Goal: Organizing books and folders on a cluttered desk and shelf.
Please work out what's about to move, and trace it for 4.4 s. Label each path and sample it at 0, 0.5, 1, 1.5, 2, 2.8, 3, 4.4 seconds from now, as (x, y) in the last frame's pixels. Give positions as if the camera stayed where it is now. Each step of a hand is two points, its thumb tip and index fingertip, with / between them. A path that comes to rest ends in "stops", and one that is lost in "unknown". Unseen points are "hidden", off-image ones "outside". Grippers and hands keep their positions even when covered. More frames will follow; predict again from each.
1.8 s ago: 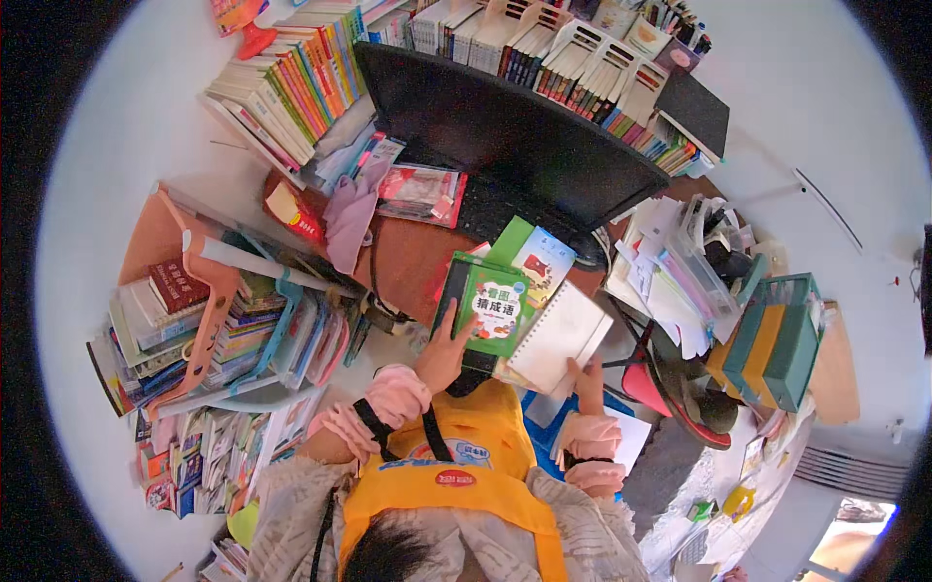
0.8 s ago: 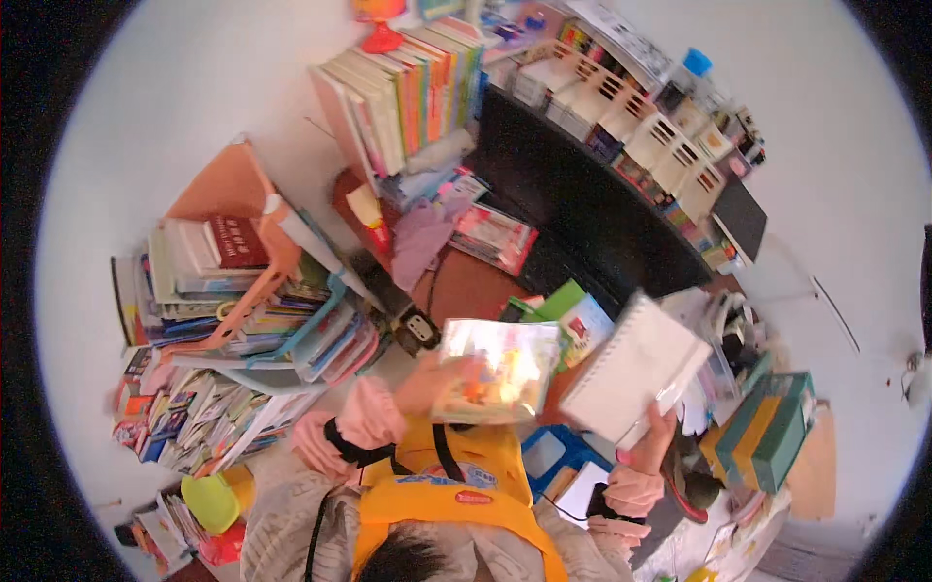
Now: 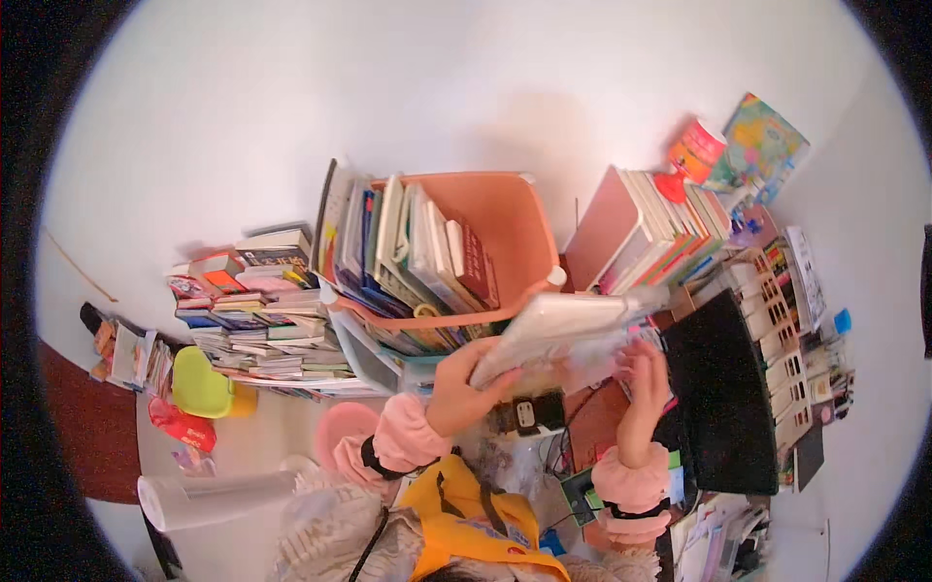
white spiral notebook: (561, 320) (521, 225) (479, 224) (506, 157) (432, 243) (447, 251) stops
colorful picture book in clear sleeve: (536, 346) (524, 310) (513, 275) (501, 242) stops
green writing tablet with black screen: hidden hidden hidden hidden hidden (613, 466) (605, 470) (627, 399)
thick green idiom book with red spine: hidden hidden hidden hidden hidden (613, 496) (608, 500) (642, 486)
dark red hardcover book: (473, 263) (473, 263) (461, 252) (476, 254) (475, 240) (474, 250) stops
left hand: (512, 379)/(508, 348) (539, 284)/(512, 244) (489, 341)/(472, 290) (515, 322)/(486, 271) (473, 354)/(474, 320) (578, 491)/(589, 477) (586, 507)/(594, 483) (594, 417)/(591, 409)
right hand: (638, 360)/(631, 342) (535, 223)/(532, 208) (491, 251)/(497, 239) (550, 177)/(563, 151) (453, 272)/(461, 255) (615, 510)/(622, 511) (610, 507)/(610, 504) (644, 495)/(648, 497)

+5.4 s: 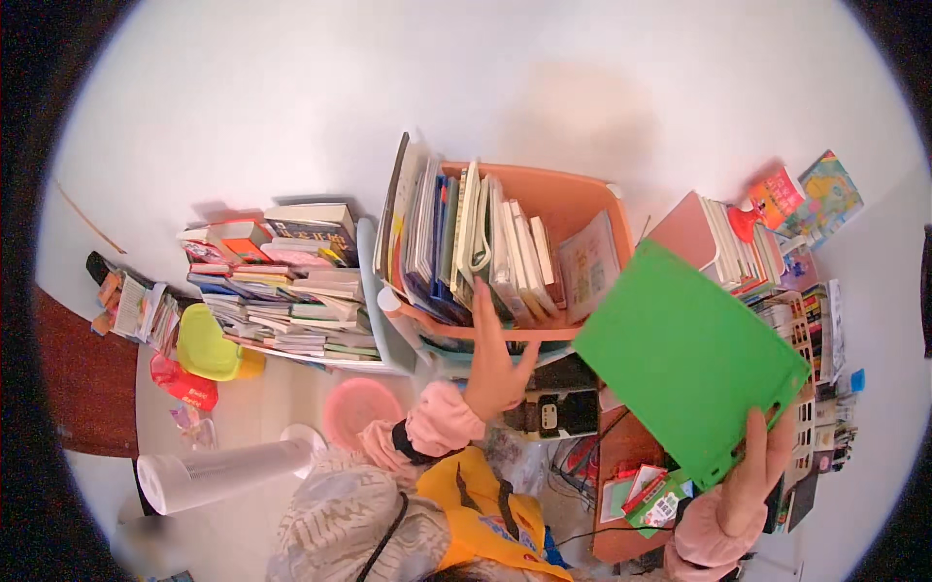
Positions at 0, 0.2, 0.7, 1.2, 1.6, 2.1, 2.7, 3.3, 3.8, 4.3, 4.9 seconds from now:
white spiral notebook: (524, 259) (524, 259) (542, 225) (527, 254) (543, 247) (588, 244) (527, 249) hidden hidden (605, 227) (533, 259)
green writing tablet with black screen: (690, 361) (673, 309) (651, 263) (672, 278) (702, 261) (619, 257) (597, 254) (513, 195) (499, 238) (460, 231) (460, 231)
dark red hardcover book: (545, 255) (545, 255) (545, 255) (545, 255) (556, 250) (551, 249) (543, 247) hidden hidden hidden (584, 235)
cream spiral notebooks and folders: (472, 236) (472, 236) (472, 236) (472, 236) (472, 236) (472, 236) (472, 236) (518, 234) (553, 233) (541, 254) (477, 238)
left hand: (534, 339)/(486, 285) (541, 330)/(487, 283) (548, 332)/(497, 275) (534, 331)/(493, 284) (547, 309)/(518, 255) (573, 290)/(564, 234) (518, 341)/(468, 293) (579, 355)/(581, 311) (514, 357)/(491, 310) (462, 363)/(439, 325) (367, 316)/(344, 289)
right hand: (754, 418)/(776, 374) (740, 368)/(764, 319) (722, 310)/(737, 265) (724, 319)/(743, 278) (739, 300)/(764, 265) (630, 251)/(642, 226) (624, 253)/(637, 230) (620, 227)/(643, 168) (513, 241)/(534, 207) (611, 258)/(625, 248) (575, 249)/(614, 228)

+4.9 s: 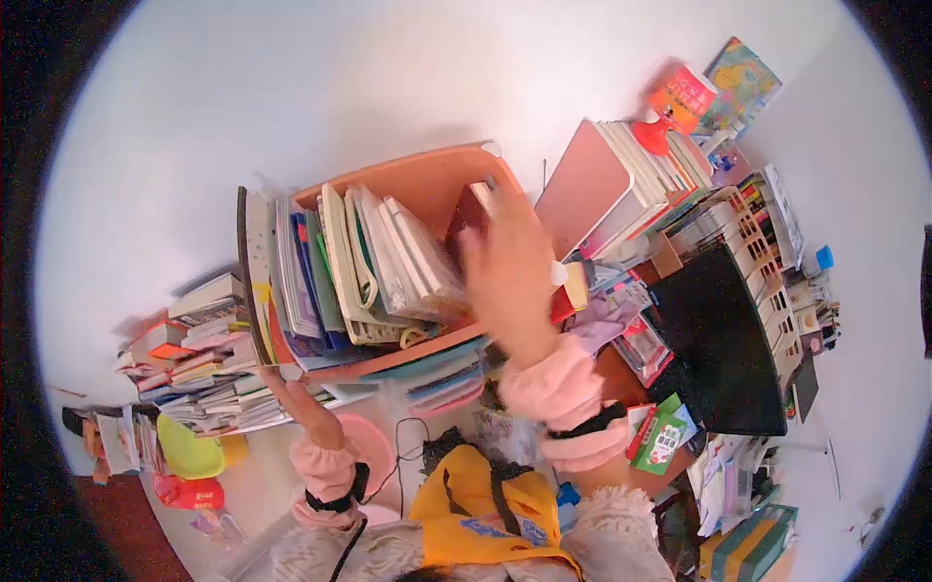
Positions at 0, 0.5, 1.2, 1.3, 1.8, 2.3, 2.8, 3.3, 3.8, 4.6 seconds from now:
dark red hardcover book: (472, 214) (489, 231) stops
orange plastic basket: (408, 262) (420, 258) (409, 256) (402, 260) (419, 258) (418, 265) (408, 264) (420, 267) (430, 267) (430, 267)
left hand: (288, 382)/(261, 359) (299, 360)/(294, 339) (300, 371)/(291, 354) (302, 377)/(288, 363) (275, 330)/(273, 307) (274, 360)/(265, 334) (278, 340)/(268, 312) (255, 331)/(259, 308) (267, 315)/(256, 288) (326, 382)/(328, 362)
right hand: (465, 235)/(504, 195) (552, 231)/(560, 206) (518, 172)/(505, 143) (513, 169)/(500, 145) (508, 144)/(515, 153) (510, 143)/(511, 150) (517, 239)/(537, 190) (571, 262)/(596, 226) (605, 431)/(610, 402) (656, 487)/(663, 480)

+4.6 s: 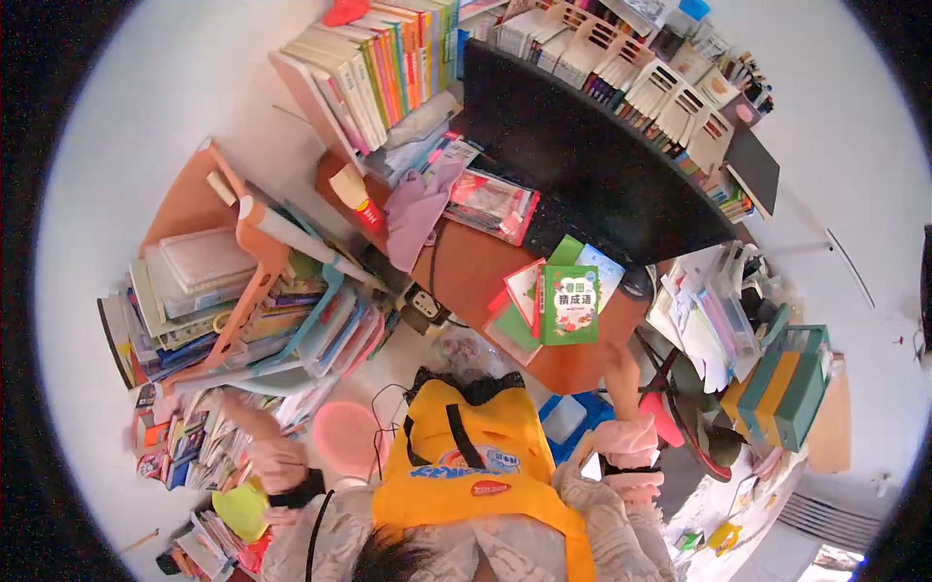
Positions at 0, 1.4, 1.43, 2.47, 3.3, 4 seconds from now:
thick green idiom book with red spine: (571, 304) (632, 348) (634, 348) (642, 352) (618, 367) (606, 375)
green sheet: (566, 252) (566, 252) (566, 252) (561, 357) (565, 330) (556, 347)
blue and yellow picture booklet: (601, 272) (601, 272) (601, 272) (605, 344) (581, 357) (578, 350)
small white booklet with red edge: (524, 290) (525, 283) (526, 283) (531, 291) (552, 356) (551, 375)
left hand: (223, 392)/(222, 375) (565, 299)/(545, 280) (565, 303)/(546, 285) (537, 336)/(522, 313) (535, 374)/(544, 351) (542, 383)/(532, 378)
right hand: (602, 355)/(610, 343) (629, 363)/(613, 357) (628, 359)/(613, 354) (644, 361)/(627, 355) (611, 380)/(602, 376) (608, 388)/(605, 381)

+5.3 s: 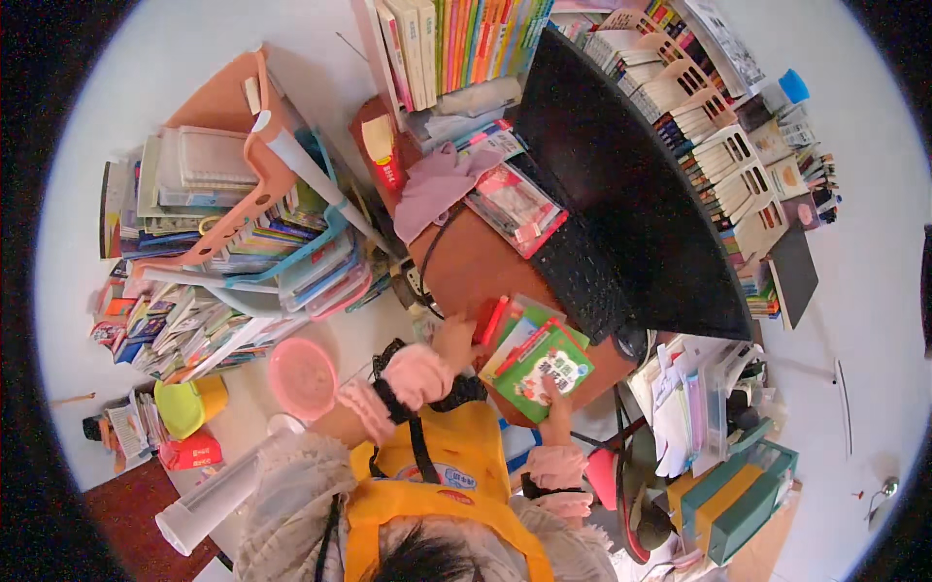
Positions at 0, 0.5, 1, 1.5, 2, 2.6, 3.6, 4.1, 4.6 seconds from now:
colorful picture book in clear sleeve: hidden hidden hidden hidden hidden hidden (304, 108) (277, 96) (258, 129)
thick green idiom book with red spine: (543, 374) (537, 367) (561, 358) (556, 359) (563, 355) (561, 356) hidden hidden hidden
clear red-zip pouches with green card: (498, 323) (469, 327) (260, 273) (181, 133) (188, 105) (200, 110) (260, 105) (238, 108) (224, 117)
dark red hardcover book: (252, 96) (252, 96) (252, 96) (252, 96) (252, 96) (203, 135) (200, 145) stops
left hand: (481, 346)/(474, 326) (485, 350)/(487, 358) (309, 306)/(311, 312) (207, 156)/(201, 153) (212, 129)/(203, 122) (222, 139)/(216, 132) (283, 133)/(282, 124) (288, 112)/(266, 118) (245, 138)/(228, 115)
right hand: (548, 381)/(551, 372) (546, 377)/(539, 370) (563, 363)/(549, 363) (558, 364)/(541, 366) (572, 363)/(555, 360) (569, 363)/(556, 359) unknown

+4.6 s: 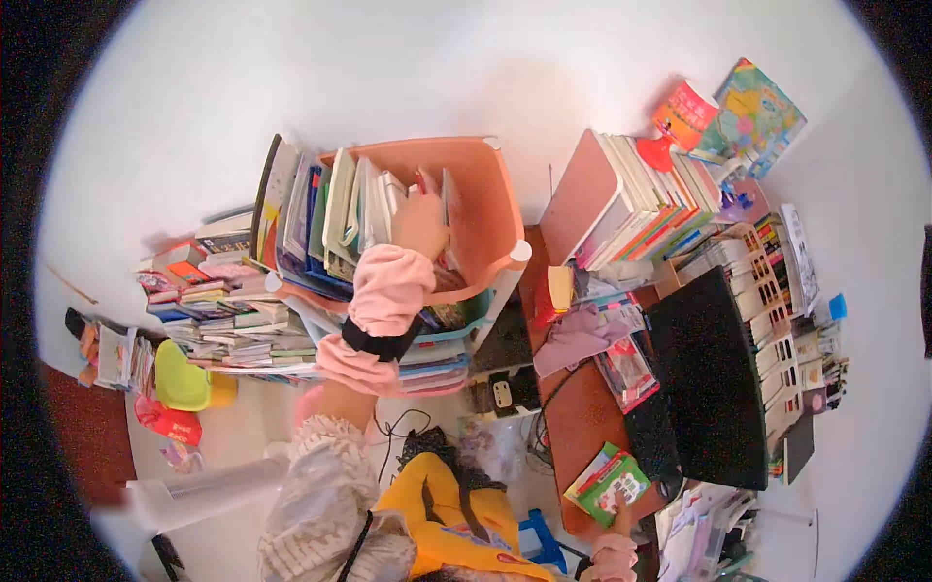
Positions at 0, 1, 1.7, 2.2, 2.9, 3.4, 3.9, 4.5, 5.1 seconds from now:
thick green idiom book with red spine: hidden (614, 485) (575, 370) (483, 204) (541, 211) (478, 231) (477, 230) (494, 232) (486, 234)
green sheet: hidden (603, 446) (560, 329) (458, 189) (494, 185) (301, 157) (333, 377) (365, 364) (354, 362)
blue and yellow picture booklet: hidden (588, 469) hidden hidden (459, 226) (344, 206) (315, 406) (331, 386) (320, 383)
clear red-zip pouches with green card: (425, 186) (444, 237) (442, 226) stops
left hand: (437, 220)/(425, 184) (458, 252)/(454, 232) (546, 418)/(521, 341) (496, 244)/(442, 201) (501, 224)/(498, 188) (295, 216)/(295, 202) (293, 368)/(292, 352) (333, 312)/(290, 283) (325, 306)/(297, 279)

